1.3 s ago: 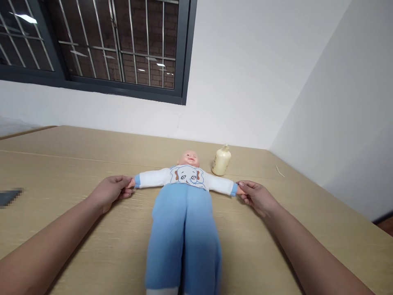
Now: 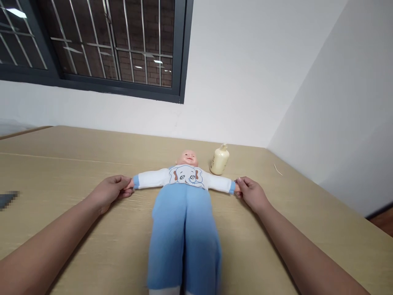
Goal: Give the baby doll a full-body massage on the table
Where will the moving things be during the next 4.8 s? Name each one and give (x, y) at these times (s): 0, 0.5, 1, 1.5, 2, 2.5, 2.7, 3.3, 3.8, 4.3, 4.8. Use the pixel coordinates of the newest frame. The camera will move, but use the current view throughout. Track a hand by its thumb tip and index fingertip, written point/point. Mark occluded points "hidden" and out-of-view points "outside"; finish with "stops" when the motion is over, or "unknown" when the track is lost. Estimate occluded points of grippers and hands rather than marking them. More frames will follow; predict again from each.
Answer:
right hand: (237, 180)/(236, 187) (239, 189)/(233, 179) (234, 188)/(236, 185) (235, 180)/(234, 185) (233, 188)/(231, 185) (233, 186)/(236, 189) (235, 182)/(234, 188) (235, 186)/(232, 183) (234, 186)/(235, 188) stops

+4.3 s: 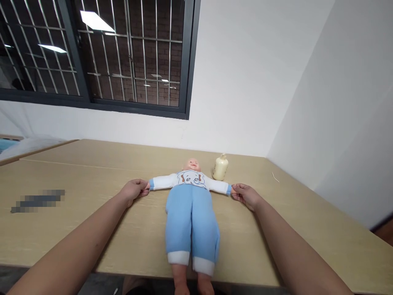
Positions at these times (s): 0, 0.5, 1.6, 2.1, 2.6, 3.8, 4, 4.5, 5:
left hand: (153, 185)/(149, 187) (152, 185)/(149, 185) (182, 187)/(186, 178) (159, 171)/(156, 173) (167, 175)/(164, 169) (163, 171)/(160, 172) (179, 187)/(178, 173) (171, 176)/(168, 170) (164, 172)/(161, 173)
right hand: (232, 187)/(233, 191) (232, 186)/(234, 190) (198, 194)/(195, 181) unknown

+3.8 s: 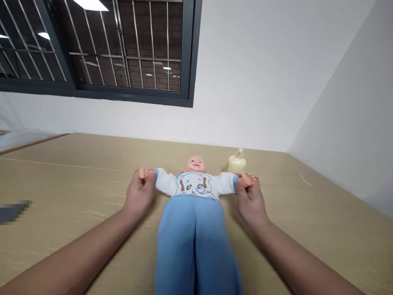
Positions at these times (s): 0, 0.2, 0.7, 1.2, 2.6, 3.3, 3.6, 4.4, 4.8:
left hand: (156, 177)/(152, 178) (178, 201)/(177, 181) (166, 185)/(163, 175) (158, 178)/(153, 180) (163, 181)/(162, 177) (185, 209)/(188, 183) (164, 181)/(164, 176) (186, 212)/(184, 181) (183, 204)/(181, 179)
right hand: (232, 186)/(235, 178) (214, 206)/(216, 185) (227, 190)/(227, 182) (231, 186)/(236, 176) unknown

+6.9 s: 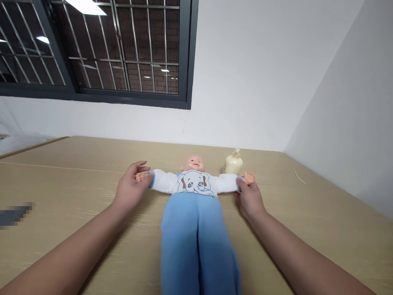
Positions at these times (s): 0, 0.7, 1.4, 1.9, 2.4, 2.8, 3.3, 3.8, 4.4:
left hand: (154, 174)/(148, 165) (153, 199)/(161, 193) (183, 256)/(209, 251) (180, 225)/(202, 214) (190, 292)/(219, 272) (180, 228)/(199, 211) (185, 243)/(206, 223) (212, 291)/(225, 253) (212, 266)/(219, 259)
right hand: (237, 178)/(238, 176) (230, 180)/(229, 178) (206, 206)/(226, 172) (208, 208)/(210, 179) (238, 178)/(235, 177) (209, 208)/(217, 175) (219, 191)/(225, 172) (233, 179)/(235, 179) (232, 179)/(236, 175)

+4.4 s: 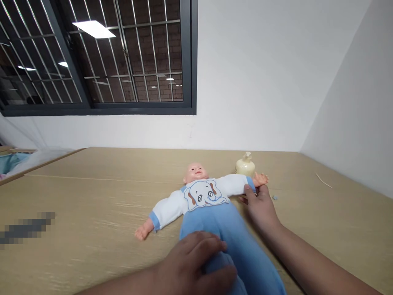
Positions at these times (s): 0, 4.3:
left hand: (227, 288)/(235, 279) outside/(230, 262)
right hand: (244, 186)/(249, 181) (233, 199)/(239, 180)

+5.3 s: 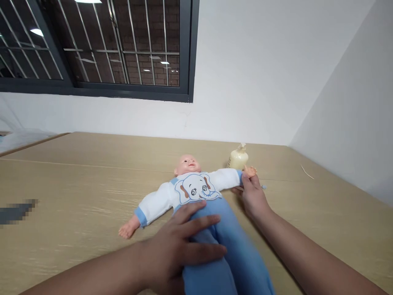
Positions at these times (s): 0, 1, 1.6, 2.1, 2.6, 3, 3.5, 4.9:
baby doll in white top and blue pants: (200, 207) (197, 206) (200, 206) (196, 205) (197, 203) (197, 201) (195, 200) (186, 199)
left hand: (199, 286)/(223, 254) (188, 228)/(204, 209) (196, 276)/(224, 247) (190, 220)/(200, 204) (190, 257)/(217, 237) (182, 247)/(216, 238) (167, 276)/(201, 225) (179, 185)/(168, 179)
right hand: (243, 173)/(241, 171) (211, 213)/(210, 180) (235, 178)/(235, 170) (207, 217)/(209, 180) (227, 182)/(228, 174) (216, 189)/(209, 189) (211, 201)/(204, 193) (177, 278)/(174, 280)

